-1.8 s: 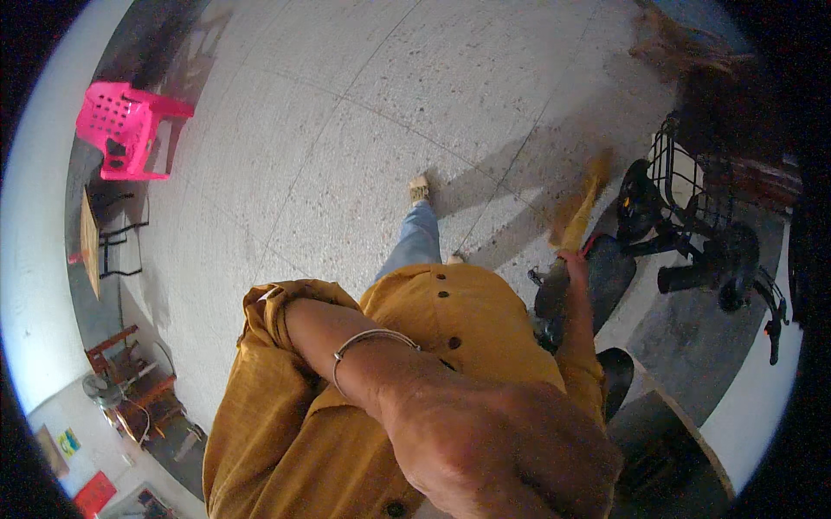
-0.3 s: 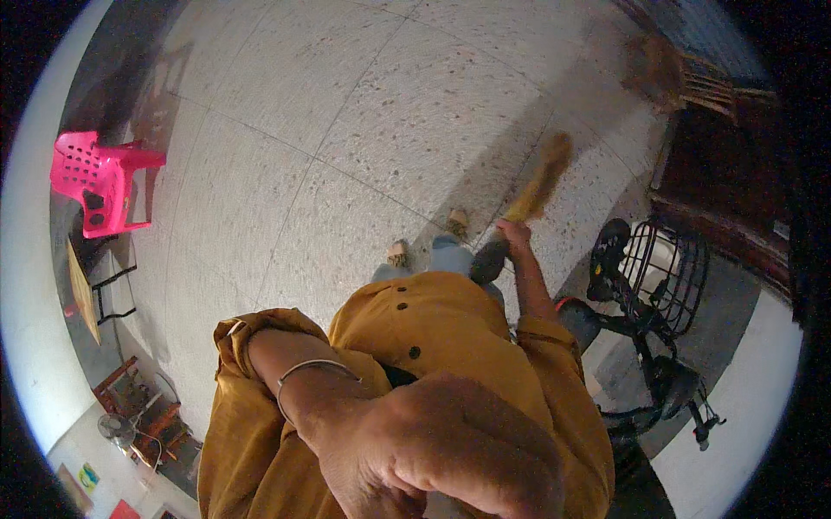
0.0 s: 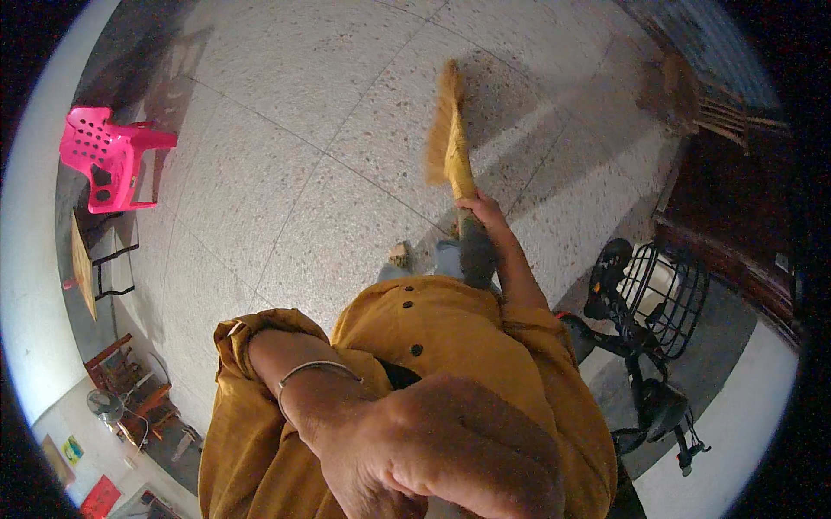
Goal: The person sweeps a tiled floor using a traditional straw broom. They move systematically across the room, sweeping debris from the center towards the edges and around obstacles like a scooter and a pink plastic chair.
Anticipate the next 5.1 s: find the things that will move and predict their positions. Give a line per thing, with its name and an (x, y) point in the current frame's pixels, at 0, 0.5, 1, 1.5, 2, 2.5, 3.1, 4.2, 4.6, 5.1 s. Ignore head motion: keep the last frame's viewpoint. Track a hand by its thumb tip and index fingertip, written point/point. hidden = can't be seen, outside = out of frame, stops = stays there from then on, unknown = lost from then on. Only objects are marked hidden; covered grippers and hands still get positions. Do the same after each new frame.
straw broom with yellow-wrapped handle: (458, 165) (554, 205) (541, 198) (578, 186) (563, 155) (624, 156) (619, 124) (560, 71) (596, 71) (536, 74)
left hand: outside outside outside/(636, 502) (697, 424)/(727, 402) unknown
right hand: (460, 202)/(461, 199) (536, 232)/(538, 229) (518, 213)/(517, 218) (565, 213)/(564, 209) (549, 176)/(550, 181) (612, 171)/(611, 173) (619, 145)/(615, 146) (593, 104)/(585, 96) (614, 110)/(612, 103) (565, 105)/(555, 95)

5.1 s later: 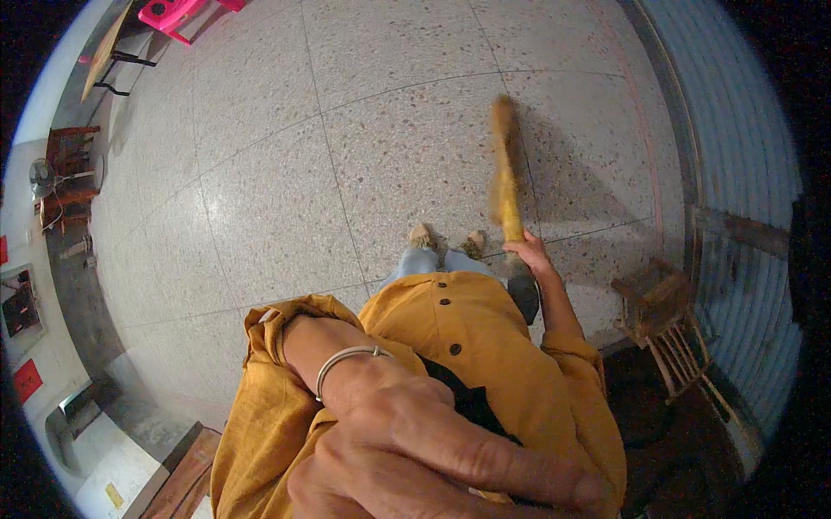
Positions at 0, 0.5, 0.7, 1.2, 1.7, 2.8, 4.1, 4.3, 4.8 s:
straw broom with yellow-wrapped handle: (509, 199) (530, 186) (528, 190) (504, 186) (630, 282) (663, 252) (687, 173) (708, 190) (720, 217)
right hand: (505, 244)/(510, 229) (531, 241)/(537, 223) (523, 233)/(526, 221) (530, 247)/(525, 225) (609, 319)/(614, 310) (652, 265)/(648, 264) (695, 211)/(689, 205) (712, 231)/(707, 225) (714, 229)/(710, 226)

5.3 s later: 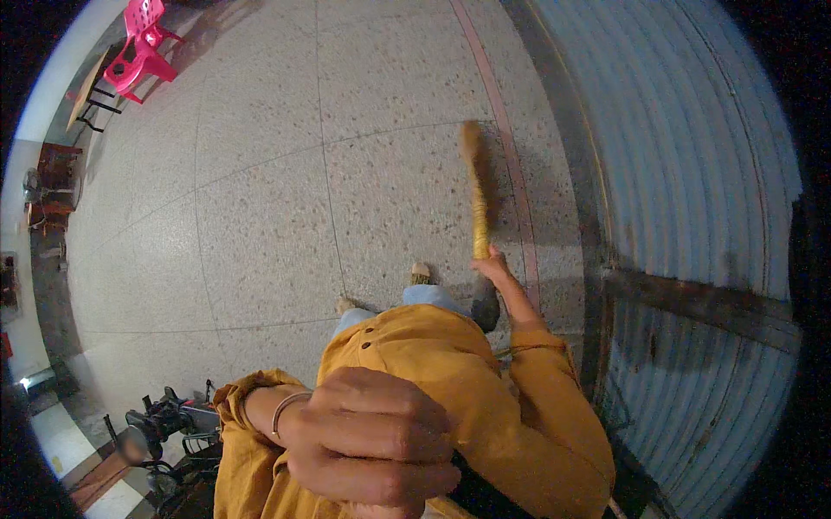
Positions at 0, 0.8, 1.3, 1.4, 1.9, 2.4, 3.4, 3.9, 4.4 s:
straw broom with yellow-wrapped handle: (479, 214) (451, 209) (452, 212) (476, 216) (511, 255) (356, 212) (401, 234) (306, 240) (287, 252)
left hand: (440, 518)/(443, 476) (224, 503)/(240, 509) outside outside outside (207, 517)/(186, 518) (158, 509)/(138, 500) (130, 484)/(118, 480) (116, 470)/(105, 465)
right hand: (472, 262)/(483, 246) (454, 253)/(461, 237) (475, 268)/(477, 245) (493, 265)/(497, 245) (500, 257)/(496, 260) (363, 249)/(368, 241) (400, 258)/(403, 262) (328, 259)/(335, 260) (306, 266)/(311, 265)

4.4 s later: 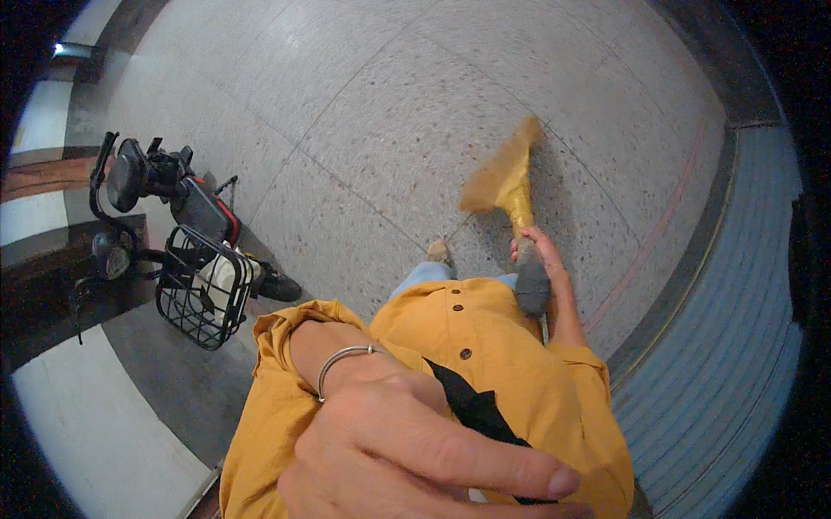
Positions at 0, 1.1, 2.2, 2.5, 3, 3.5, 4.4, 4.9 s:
straw broom with yellow-wrapped handle: (517, 199) (626, 219) (545, 120) (548, 96) (643, 187) (642, 184) (615, 137) (620, 116)
right hand: (524, 229)/(521, 229) (606, 227)/(606, 231) (552, 150)/(551, 145) (572, 130)/(564, 126) (633, 210)/(631, 210) (627, 194)/(625, 198) (627, 171)/(621, 160) (644, 157)/(633, 142)

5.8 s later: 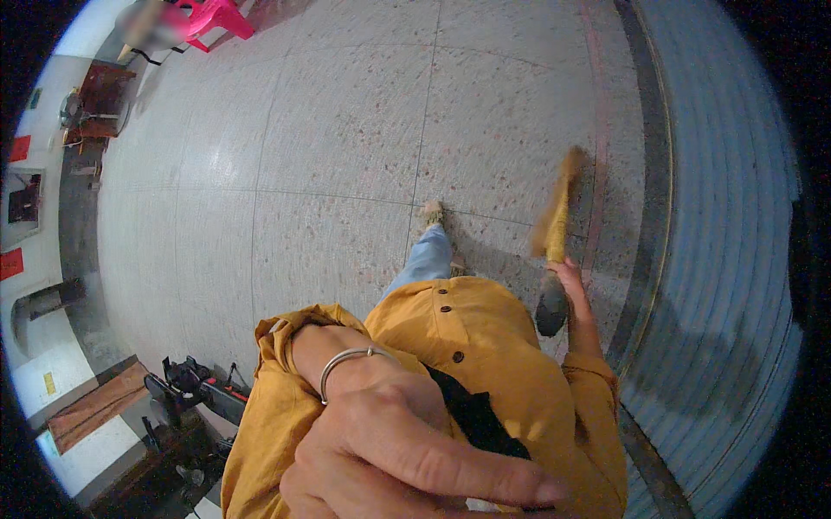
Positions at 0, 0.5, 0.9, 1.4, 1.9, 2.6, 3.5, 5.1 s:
straw broom with yellow-wrapped handle: (557, 230) (514, 165) (597, 190) (595, 171) (613, 150) (484, 116) (440, 122) (580, 79)
left hand: outside (615, 105)/outside unknown
right hand: (546, 263)/(549, 257) (529, 220)/(528, 208) (583, 228)/(589, 222) (596, 217)/(605, 202) (611, 186)/(616, 176) (525, 157)/(518, 129) (464, 157)/(467, 137) (573, 106)/(577, 105)

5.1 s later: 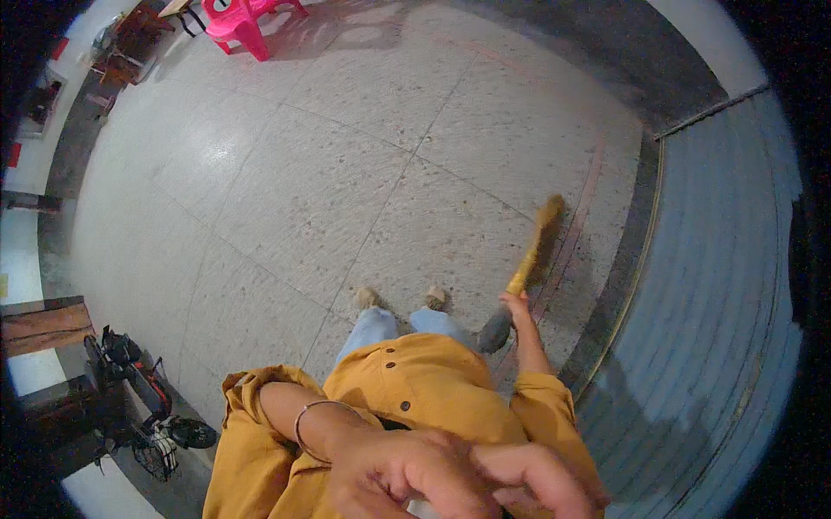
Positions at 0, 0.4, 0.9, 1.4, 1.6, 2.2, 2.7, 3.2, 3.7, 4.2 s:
straw broom with yellow-wrapped handle: (527, 263) (511, 227) (454, 199) (430, 168) (454, 167) (555, 179) (603, 208) (528, 155) (554, 151) (465, 142)
left hand: outside (305, 465)/outside (187, 188)/(221, 173) (235, 120)/(265, 69) (298, 74)/(331, 26) (656, 53)/(674, 38) (685, 110)/(683, 73) (637, 79)/(635, 30) outside outside
right hand: (501, 294)/(511, 289) (511, 281)/(521, 262) (447, 248)/(464, 230) (444, 224)/(459, 201) (458, 217)/(474, 198) (558, 228)/(562, 212) (586, 231)/(589, 225) (543, 191)/(544, 181) (555, 182)/(559, 177) (485, 178)/(489, 161)

